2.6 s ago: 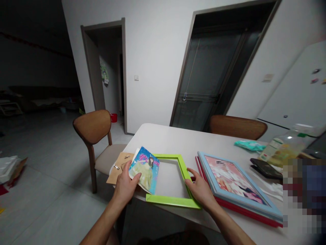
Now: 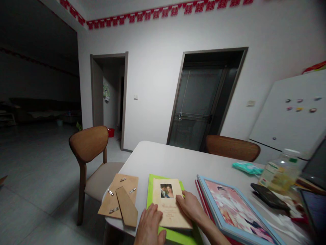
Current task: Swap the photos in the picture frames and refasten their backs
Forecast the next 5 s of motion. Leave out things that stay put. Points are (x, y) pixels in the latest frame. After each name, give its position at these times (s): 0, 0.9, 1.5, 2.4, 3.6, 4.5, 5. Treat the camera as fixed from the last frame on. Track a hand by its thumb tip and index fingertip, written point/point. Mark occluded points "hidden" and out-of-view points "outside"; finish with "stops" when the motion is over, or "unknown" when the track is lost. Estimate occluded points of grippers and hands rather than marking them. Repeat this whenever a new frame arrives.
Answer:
green picture frame: (172, 211) (172, 211) (172, 211) (170, 207) (167, 213) (166, 217) (170, 194)
brown backing board with stand: (120, 197) (122, 197) (170, 206) (169, 205) (166, 203) (164, 215) (172, 194)
left hand: (161, 234)/(165, 216) (105, 223)/(108, 205) (160, 224)/(164, 216) (161, 240)/(163, 218) outside/(161, 224) outside/(162, 228) (163, 218)/(162, 210)
right hand: (179, 195)/(177, 196) (126, 225)/(129, 206) (184, 222)/(176, 211) (168, 239)/(163, 229) (156, 208)/(152, 209) (160, 182)/(161, 180) (188, 204)/(181, 205)

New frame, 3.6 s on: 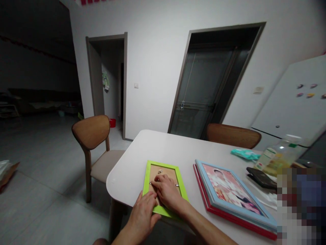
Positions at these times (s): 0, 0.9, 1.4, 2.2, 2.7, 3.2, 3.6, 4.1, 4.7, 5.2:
green picture frame: (164, 189) (163, 192) (166, 173) (237, 181) (218, 176) (175, 146) (173, 144) (173, 144) (173, 151) (192, 183)
brown backing board with stand: (164, 181) (162, 191) (165, 171) hidden hidden hidden hidden hidden hidden (189, 179)
photo of woman in yellow dress with cream insert: hidden hidden hidden (234, 179) (215, 175) (174, 147) (174, 145) (174, 147) (174, 149) hidden
light blue picture frame: (230, 191) (230, 191) (230, 191) (230, 191) (221, 200) (174, 160) (173, 152) stops
red picture frame: (232, 218) (232, 218) (232, 218) (232, 218) (225, 203) (178, 161) (177, 166) stops
red picture frame: (232, 222) (232, 222) (232, 222) (232, 222) (224, 206) (178, 164) (176, 168) stops
left hand: (156, 216)/(159, 199) (159, 225)/(160, 201) (161, 193)/(160, 187) (217, 191)/(216, 182) (198, 201)/(195, 174) (161, 165)/(160, 149) (168, 145)/(159, 132) (168, 137)/(171, 141) (158, 163)/(161, 171) (190, 212)/(190, 189)
right hand: (155, 186)/(151, 187) (159, 165)/(160, 163) (184, 182)/(178, 183) (250, 180)/(246, 182) (238, 188)/(230, 184) (191, 146)/(188, 146) (183, 144)/(189, 131) (184, 141)/(178, 143) (174, 166)/(171, 161) (204, 177)/(198, 166)

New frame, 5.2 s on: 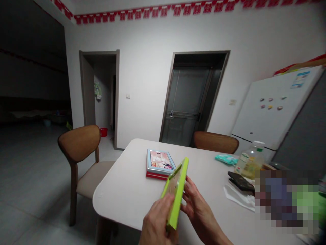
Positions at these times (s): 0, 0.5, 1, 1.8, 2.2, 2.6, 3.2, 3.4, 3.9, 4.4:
green picture frame: (176, 192) (163, 215) (161, 214) (159, 211) (159, 213) (161, 214) (158, 208) (157, 206) (162, 216) (160, 209)
brown backing board with stand: (173, 189) (161, 212) (159, 214) (162, 202) (155, 213) (157, 212) (155, 206) (155, 204) (136, 192) (119, 196)
left hand: (174, 222)/(173, 198) outside/(186, 241) (143, 227)/(140, 205) (137, 226)/(139, 206) (139, 224)/(141, 204) (139, 224)/(141, 204) (140, 225)/(142, 205) (142, 222)/(142, 204) (127, 193)/(129, 188) (109, 194)/(109, 188)
right hand: (185, 185)/(182, 175) (178, 208)/(172, 191) (173, 206)/(168, 204) (144, 203)/(143, 206) (156, 185)/(154, 187) (156, 194)/(152, 189) (161, 222)/(157, 208) (165, 215)/(159, 202) (161, 196)/(161, 186) (171, 209)/(170, 196)

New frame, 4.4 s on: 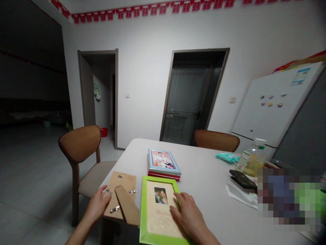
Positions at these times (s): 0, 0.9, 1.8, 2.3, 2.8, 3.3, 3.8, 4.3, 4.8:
green picture frame: (163, 208) (171, 204) (171, 211) stops
brown backing board with stand: (121, 196) (116, 199) (116, 199) (116, 199) (116, 199) (116, 199) (116, 199) (119, 198) (164, 207)
photo of woman in yellow dress with cream insert: (163, 208) (146, 197) (143, 204) (139, 178) (179, 206) (172, 205) (169, 205) (171, 208) hidden
left hand: (112, 194)/(112, 187) (143, 198)/(144, 182) (138, 237)/(150, 212) (130, 192)/(134, 184) (158, 218)/(153, 201) outside/(166, 223) outside/(168, 218) (104, 219)/(109, 203) (158, 232)/(160, 215)
right hand: (174, 207)/(173, 195) (180, 193)/(180, 180) (185, 203)/(185, 198) (164, 201)/(159, 201) (185, 193)/(180, 189) (176, 190)/(174, 191) (173, 195)/(175, 194) (122, 222)/(123, 203) (185, 226)/(175, 214)

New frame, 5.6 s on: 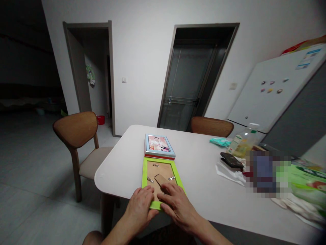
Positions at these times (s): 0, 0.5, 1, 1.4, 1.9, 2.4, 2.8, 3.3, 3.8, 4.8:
green picture frame: (162, 182) (162, 184) (159, 184) (160, 182) (161, 184) (159, 184) (159, 185) (185, 173) (214, 178) (209, 181)
photo of woman in yellow dress with cream insert: hidden hidden hidden hidden hidden hidden hidden (186, 171) (214, 178) (209, 180)
light blue picture frame: (159, 145) (159, 145) (159, 145) (159, 145) (159, 145) (159, 145) (159, 145) (159, 145) (159, 145) (153, 157)
pink portrait photo with cream insert: (159, 144) (159, 144) (159, 144) (159, 144) (159, 144) (159, 144) (159, 144) (159, 144) (159, 144) (153, 156)
left hand: (155, 212)/(156, 199) (155, 212)/(156, 195) (155, 213)/(155, 194) (154, 213)/(155, 194) (153, 215)/(154, 193) (153, 216)/(153, 192) (162, 214)/(167, 201) (184, 178)/(172, 163) (195, 196)/(199, 186) (147, 163)/(147, 162)
right hand: (163, 204)/(159, 201) (171, 182)/(169, 179) (165, 181)/(161, 176) (153, 185)/(148, 184) (155, 164)/(155, 166) (156, 159)/(157, 162) (179, 169)/(178, 172) (196, 174)/(197, 169) (224, 176)/(222, 173) (152, 174)/(150, 168)

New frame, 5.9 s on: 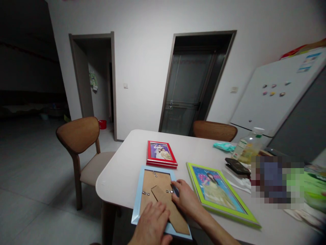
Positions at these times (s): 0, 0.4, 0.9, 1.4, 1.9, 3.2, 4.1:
light blue picture frame: (159, 199) (159, 196) (157, 195) (158, 196) (155, 195) (162, 197) (165, 195)
brown backing board with stand: (158, 195) (158, 195) (157, 187) (155, 196) (154, 193) (122, 185) (114, 182)
pink portrait photo with cream insert: hidden hidden hidden hidden hidden (162, 195) (138, 183)
left hand: (168, 239)/(169, 211) (148, 236)/(150, 215) (148, 234)/(152, 207) (150, 233)/(151, 205) (151, 232)/(152, 208) (116, 186)/(116, 177) (129, 190)/(130, 179)
right hand: (175, 193)/(171, 183) (171, 187)/(167, 186) (145, 189)/(143, 189) (154, 174)/(152, 172) (163, 214)/(156, 211) (177, 190)/(176, 178) (181, 185)/(182, 176)

